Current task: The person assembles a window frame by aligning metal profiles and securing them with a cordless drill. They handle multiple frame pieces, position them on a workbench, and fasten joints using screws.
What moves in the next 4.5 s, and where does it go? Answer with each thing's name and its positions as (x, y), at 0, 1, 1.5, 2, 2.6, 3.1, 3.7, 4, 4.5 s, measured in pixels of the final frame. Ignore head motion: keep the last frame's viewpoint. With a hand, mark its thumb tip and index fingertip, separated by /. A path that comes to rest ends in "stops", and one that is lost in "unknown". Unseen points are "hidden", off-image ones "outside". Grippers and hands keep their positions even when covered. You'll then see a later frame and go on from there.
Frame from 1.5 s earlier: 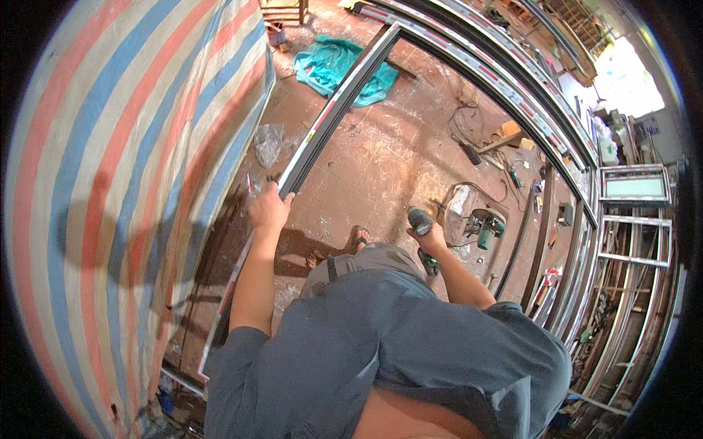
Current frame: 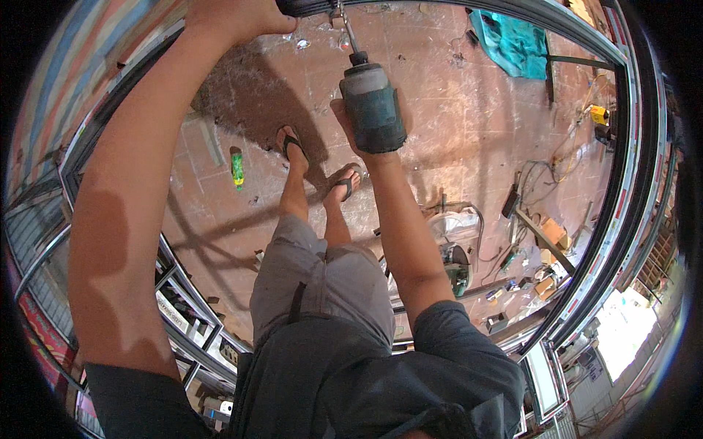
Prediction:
teal cordless drill: (371, 106) (376, 95) (367, 102) (364, 100) (363, 101) (358, 99) (357, 104) (361, 97) (361, 84)
long twist drill bit: (348, 30) (360, 23) (346, 22) (343, 22) (341, 23) (337, 20) (337, 23) (339, 18) (338, 12)
right hand: (325, 105)/(359, 69) (372, 94)/(363, 63) (343, 90)/(360, 62) (363, 82)/(365, 58) (360, 88)/(364, 57) (356, 88)/(363, 59) (363, 94)/(365, 56) (366, 89)/(369, 52) (359, 76)/(366, 38)

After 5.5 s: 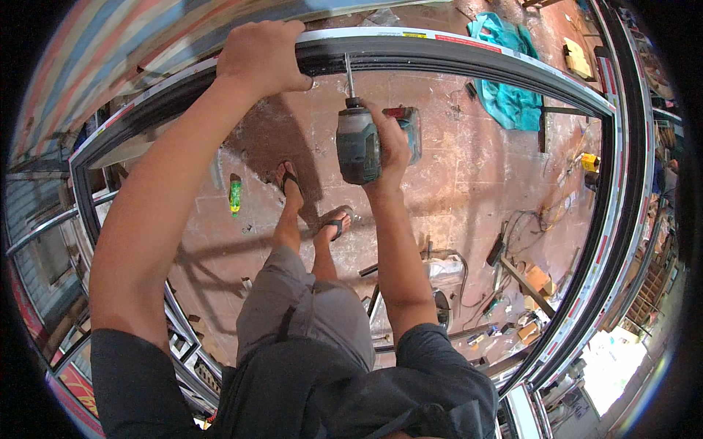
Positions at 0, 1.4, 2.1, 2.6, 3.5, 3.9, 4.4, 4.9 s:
teal cordless drill: (359, 143) (360, 144) (358, 128) (370, 165) (376, 158) (379, 158) (374, 156) (379, 145)
long twist drill bit: (349, 76) (351, 74) (351, 67) (358, 89) (366, 86) (366, 83) (364, 80) (367, 74)
left hand: (300, 77)/(290, 39) (299, 74)/(295, 31) (299, 73)/(293, 35) (298, 74)/(290, 35) (300, 75)/(293, 27) stops
right hand: (356, 132)/(365, 102) (357, 134)/(367, 99) (354, 125)/(363, 88) (358, 149)/(374, 122) (364, 141)/(376, 118) (371, 147)/(383, 115) (376, 150)/(381, 114) (378, 137)/(386, 102)

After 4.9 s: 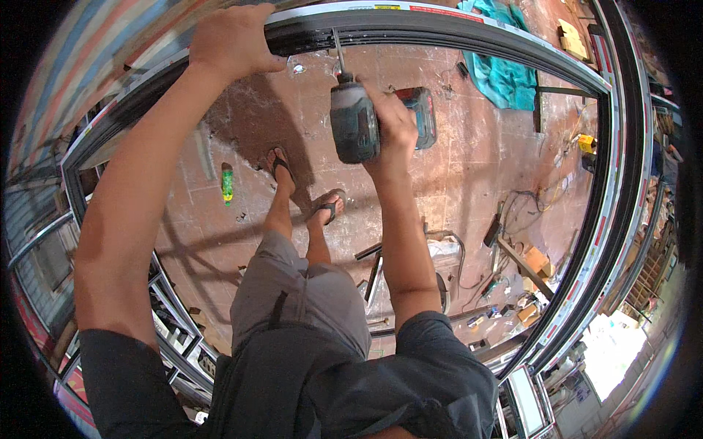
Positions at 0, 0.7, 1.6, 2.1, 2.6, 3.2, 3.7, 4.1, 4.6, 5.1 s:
teal cordless drill: (356, 122) (350, 120) (351, 121) (351, 120) (353, 118) (350, 94) (357, 237) (379, 333) (354, 346) (390, 354)
long twist drill bit: (339, 52) (338, 53) (337, 52) (338, 51) (340, 49) (340, 38) hidden hidden hidden (416, 343)
left hand: (271, 57)/(264, 13) (276, 59)/(266, 20) (271, 58)/(263, 10) (270, 58)/(263, 10) (281, 63)/(256, 30) (276, 59)/(268, 19) (279, 63)/(267, 16) (291, 50)/(279, 4) (304, 36)/outside (389, 202)/(384, 190)
right hand: (355, 114)/(360, 77) (344, 117)/(356, 75) (349, 113)/(355, 77) (351, 109)/(355, 74) (352, 111)/(357, 75) (346, 91)/(354, 52) (340, 242)/(361, 210) (347, 336)/(401, 320) (329, 345)/(369, 349) (369, 354)/(399, 354)

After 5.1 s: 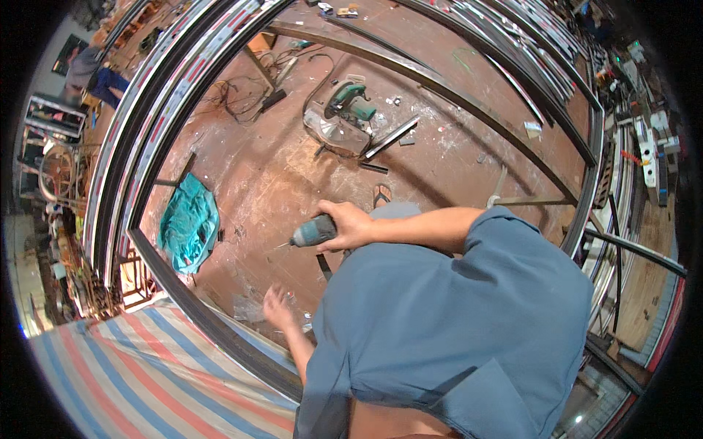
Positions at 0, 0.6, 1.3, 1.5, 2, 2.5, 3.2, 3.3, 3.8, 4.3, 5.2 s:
teal cordless drill: (314, 232) (329, 154) (348, 169) (344, 160) (295, 137) (269, 114) (277, 104) (280, 100) (275, 99) (276, 101) (281, 103)
long twist drill bit: (281, 245) (290, 151) (336, 138) (336, 114) (305, 89) hidden hidden hidden hidden hidden hidden
small clear plastic tub: hidden hidden (353, 82) (353, 82) (353, 82) (353, 82) (353, 82) (353, 82) (319, 89) (306, 86) (306, 86)
left hand: (267, 291)/(273, 286) (289, 158)/(309, 150) (338, 143)/(350, 148) (332, 136)/(345, 139) (295, 118)/(305, 123) (262, 103)/(270, 104) (267, 92)/(274, 93) (271, 88)/(277, 88) (265, 87)/(272, 87) (270, 88)/(277, 89) (280, 91)/(286, 93)
right hand: (321, 251)/(314, 217) (334, 173)/(332, 142) (334, 126)/(332, 140) (336, 115)/(330, 124) (302, 90)/(296, 93) (304, 105)/(300, 107) (340, 79)/(343, 84) (347, 80)/(355, 82) (313, 97)/(316, 98) (319, 97)/(321, 98) (312, 88)/(314, 87)

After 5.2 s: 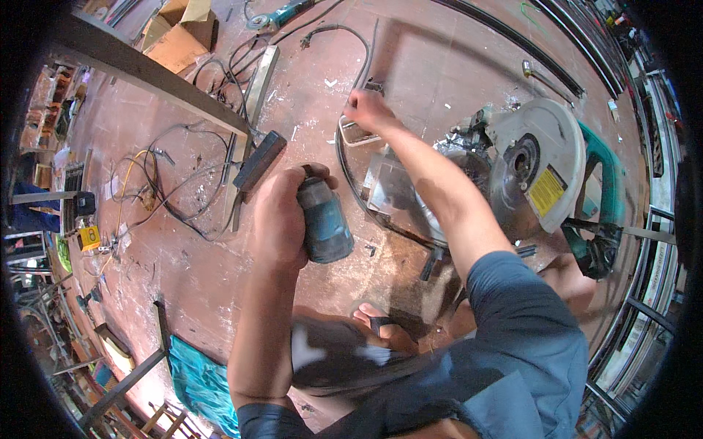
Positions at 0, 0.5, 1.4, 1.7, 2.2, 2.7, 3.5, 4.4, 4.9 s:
teal cordless drill: (323, 221) (330, 226) (331, 229) (334, 236) (332, 232) (314, 235) (320, 242) (325, 223) (325, 224)
dark screwdriver bit: hidden (320, 154) (326, 159) (331, 167) (320, 165) (303, 168) (273, 174) (280, 165) (278, 164)
small clear plastic tub: (357, 132) (357, 132) (357, 132) (357, 132) (357, 132) (357, 132) (357, 132) (357, 132) (350, 116)
left hand: (297, 169)/(322, 172) (314, 176)/(336, 178) (321, 178)/(344, 188) (326, 184)/(346, 195) (317, 179)/(341, 189) (295, 188)/(306, 194) (307, 198)/(299, 191) (317, 179)/(311, 175) (313, 179)/(305, 171)
right hand: (347, 109)/(351, 106) (314, 128)/(306, 120) (319, 139)/(316, 132) (327, 153)/(323, 148) (309, 150)/(308, 161) (280, 178)/(290, 192) (357, 76)/(369, 72) (352, 131)/(369, 111) (360, 134)/(364, 102)

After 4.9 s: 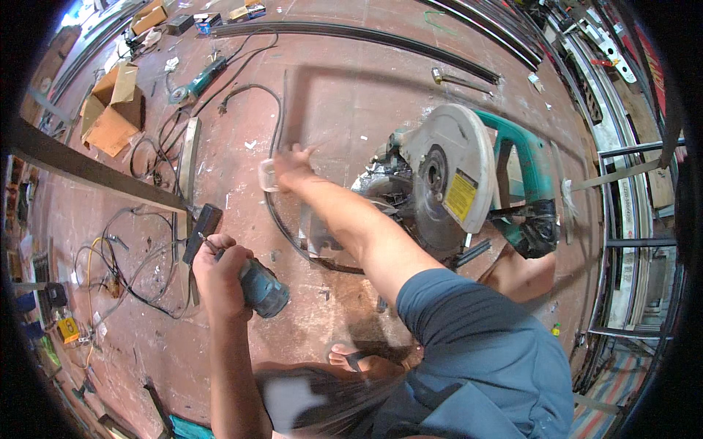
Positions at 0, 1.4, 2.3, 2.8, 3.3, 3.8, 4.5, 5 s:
teal cordless drill: (261, 286) (329, 381) (549, 401) (579, 435) (613, 390) (635, 347) (645, 286) (622, 257)
dark screwdriver bit: (207, 243) (256, 354) hidden hidden (619, 365) (636, 325) (640, 275) hidden
small clear plastic tub: (270, 175) (246, 298) (246, 298) (246, 298) (246, 298) (246, 298) hidden hidden
left hand: (240, 249)/(230, 243) (299, 353)/(286, 350) (480, 426)/(511, 397) (565, 425)/(576, 419) (632, 329)/(633, 347) (641, 300)/(643, 313) (634, 262)/(636, 268) (615, 262)/(611, 262)
right hand: (283, 189)/(280, 157) (294, 330)/(283, 307) (517, 428)/(494, 396) outside/(550, 435) (599, 414)/(603, 379) (626, 362)/(628, 336) (647, 295)/(643, 276) (623, 264)/(620, 253)

